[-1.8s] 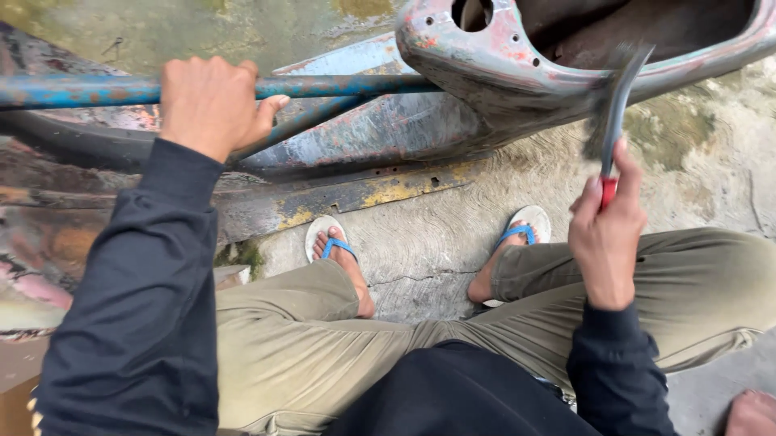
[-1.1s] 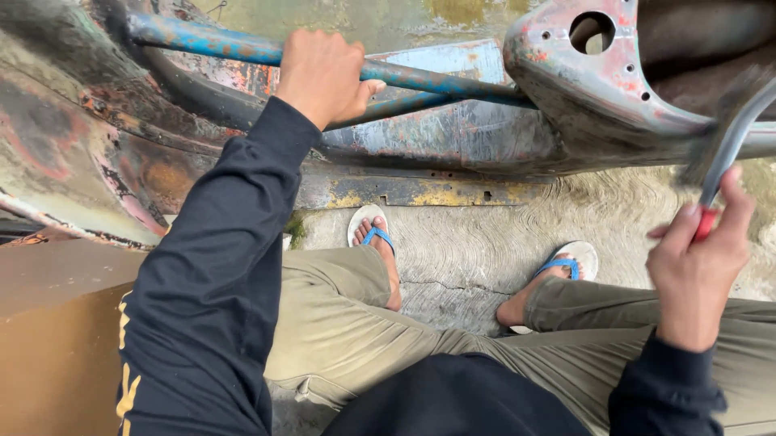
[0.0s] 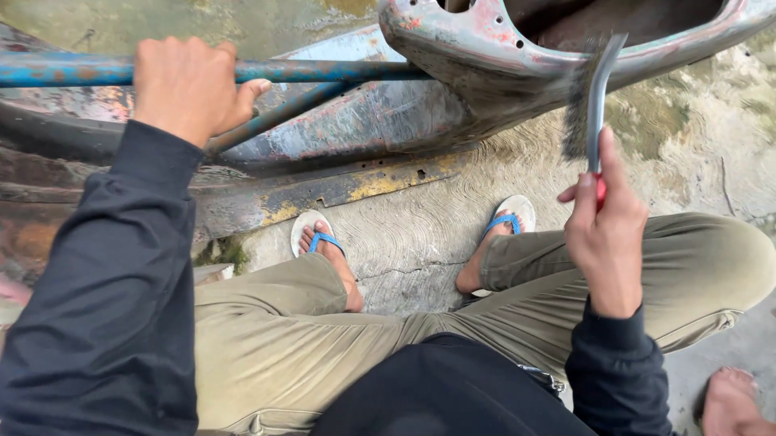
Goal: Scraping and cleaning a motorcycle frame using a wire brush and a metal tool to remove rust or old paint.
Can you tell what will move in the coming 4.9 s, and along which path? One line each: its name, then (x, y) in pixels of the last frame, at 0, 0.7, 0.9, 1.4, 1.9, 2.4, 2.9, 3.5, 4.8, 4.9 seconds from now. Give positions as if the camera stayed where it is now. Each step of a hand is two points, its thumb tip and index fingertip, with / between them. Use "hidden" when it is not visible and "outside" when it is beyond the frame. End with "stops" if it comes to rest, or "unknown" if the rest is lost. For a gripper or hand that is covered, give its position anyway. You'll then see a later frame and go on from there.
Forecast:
wire brush with red and grey handle: (594, 127) (611, 135) (607, 66) (618, 85) (619, 81) (632, 75) (638, 79) (650, 64) (630, 72) (652, 66)
right hand: (590, 175)/(611, 125) (596, 181)/(627, 134) (592, 119)/(624, 70) (609, 132)/(637, 83) (605, 132)/(639, 84) (618, 119)/(645, 73) (631, 115)/(646, 82) (654, 80)/(630, 68) (619, 109)/(634, 77) (641, 78)/(626, 82)

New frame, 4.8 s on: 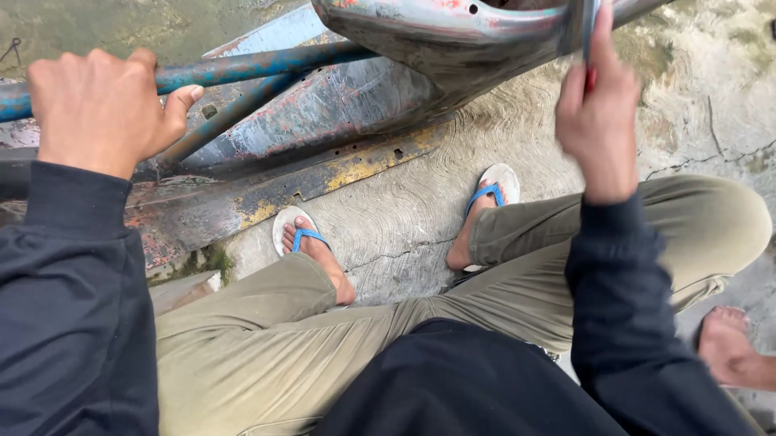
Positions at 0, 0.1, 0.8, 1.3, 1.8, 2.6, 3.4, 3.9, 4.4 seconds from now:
wire brush with red and grey handle: (589, 24) (612, 14) (572, 62) (555, 43) (571, 27) (587, 74) (640, 24) (680, 45) (666, 37)
right hand: (581, 67)/(594, 29) (602, 30)/(586, 36) (576, 108)/(591, 51) (548, 99)/(572, 39) (562, 64)/(581, 26) (577, 117)/(607, 57) (629, 55)/(622, 38) (668, 78)/(653, 40) (688, 54)/(672, 23)

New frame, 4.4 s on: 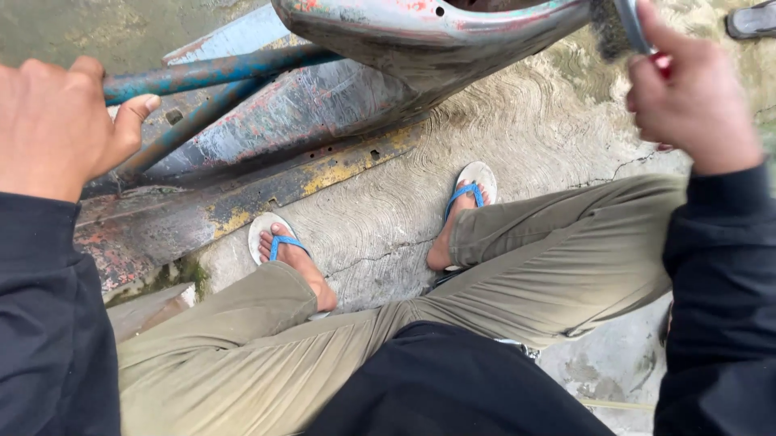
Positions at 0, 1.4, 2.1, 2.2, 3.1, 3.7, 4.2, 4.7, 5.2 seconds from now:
wire brush with red and grey handle: (632, 27) (566, 36) (578, 44) (566, 75) (589, 2) (567, 44) (548, 59) (523, 81) (535, 76)
left hand: (151, 93)/(83, 78) (153, 89)/(75, 73) (148, 86)/(84, 63) (148, 88)/(83, 66) (153, 92)/(81, 78) (152, 90)/(76, 87) (151, 90)/(75, 97) (151, 93)/(78, 90) (148, 90)/(72, 84)
right hand: (653, 45)/(637, 13) (579, 69)/(571, 9) (571, 66)/(565, 18) (558, 116)/(585, 52) (578, 27)/outside (552, 82)/(575, 8) (534, 107)/(565, 43) (518, 119)/(545, 66) (535, 112)/(563, 50)

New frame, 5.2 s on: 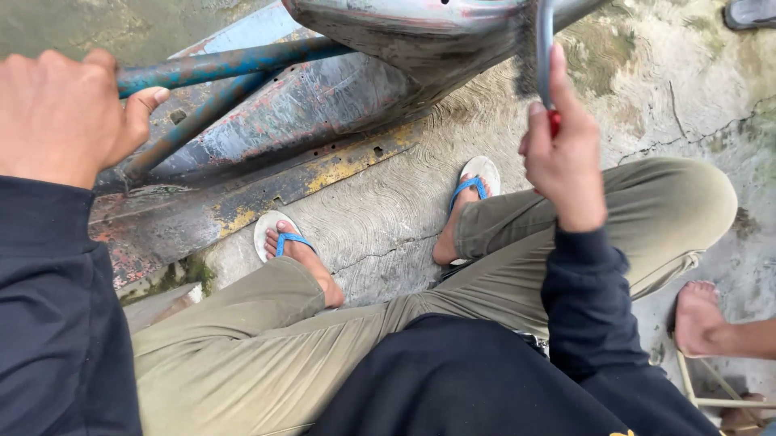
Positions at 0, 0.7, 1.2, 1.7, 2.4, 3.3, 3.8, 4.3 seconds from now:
wire brush with red and grey handle: (544, 61) outside outside outside (517, 68) (549, 58) (551, 39) (563, 14)
left hand: (160, 89)/(86, 83) (163, 87)/(91, 89) (161, 87)/(89, 87) (159, 87)/(88, 83) (160, 96)/(92, 91) (151, 98)/(97, 94) (161, 88)/(94, 93) (159, 90)/(99, 68)
right hand: (545, 96)/(572, 33) (556, 1)/outside (553, 19)/outside (577, 6)/outside (513, 116)/(537, 61) (550, 93)/(569, 32) (546, 73)/(557, 33) (563, 33)/outside

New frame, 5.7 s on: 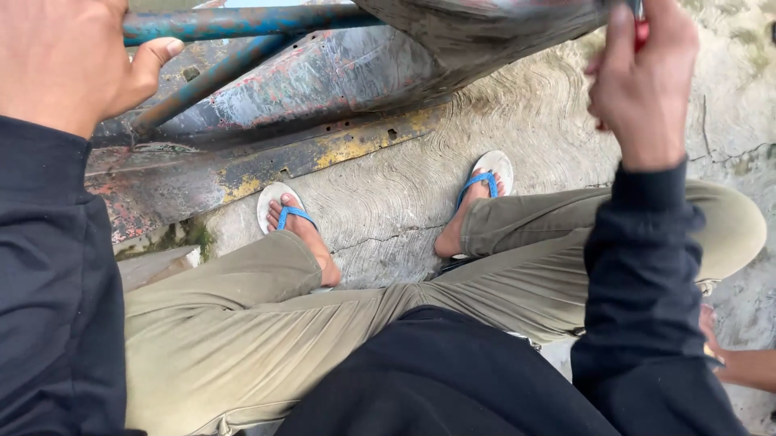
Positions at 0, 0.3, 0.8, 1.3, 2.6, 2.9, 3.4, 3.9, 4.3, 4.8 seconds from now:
wire brush with red and grey handle: (635, 12) (605, 12) outside (619, 5) (650, 24) (657, 8) (607, 23) (592, 17) (588, 17) outside
left hand: (169, 40)/(105, 26) (170, 49)/(107, 14) (172, 50)/(109, 9) (171, 47)/(100, 24) (162, 52)/(96, 21) (168, 49)/(94, 36) (167, 51)/(95, 33) (168, 46)/(103, 15) (170, 47)/(95, 29) (166, 42)/(93, 39)
right hand: (620, 18)/outside (593, 35)/(593, 10) (606, 5)/outside (604, 43)/outside (627, 58)/(646, 13) (635, 3)/(620, 12) (591, 70)/(607, 16) (580, 42)/(592, 1) (571, 56)/outside (593, 13)/outside

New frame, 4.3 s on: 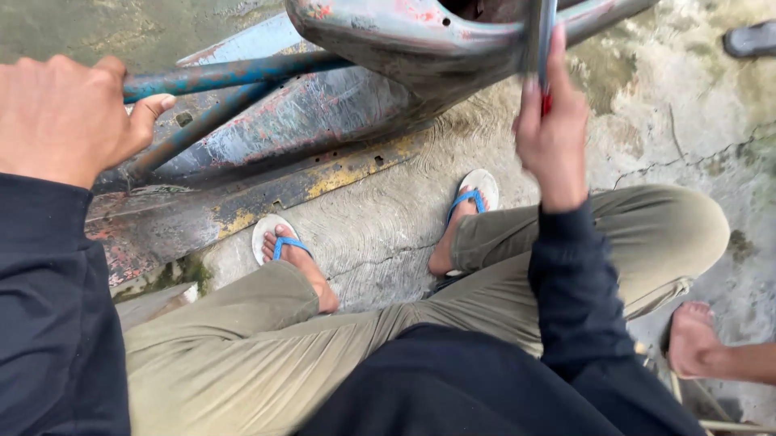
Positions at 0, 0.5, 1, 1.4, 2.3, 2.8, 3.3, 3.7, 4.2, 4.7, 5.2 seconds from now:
wire brush with red and grey handle: (544, 42) outside outside (541, 50) (605, 31) (624, 33) (612, 18) (594, 25) (599, 35) (567, 34) outside
left hand: (165, 94)/(96, 83) (162, 90)/(94, 92) (164, 94)/(92, 93) (162, 101)/(95, 95) (162, 103)/(96, 89) (154, 103)/(98, 102) (168, 96)/(101, 91) (167, 93)/(102, 78) (172, 95)/(108, 82) (173, 98)/(106, 89) (169, 96)/(99, 87)
right hand: (534, 78)/(560, 22) (548, 40)/outside (575, 34)/outside (535, 103)/(562, 49) (583, 73)/(604, 20) (610, 54)/(626, 14) (604, 65)/(605, 17) (593, 72)/(603, 6) (602, 76)/(600, 14) (572, 65)/(584, 1) (564, 30)/outside

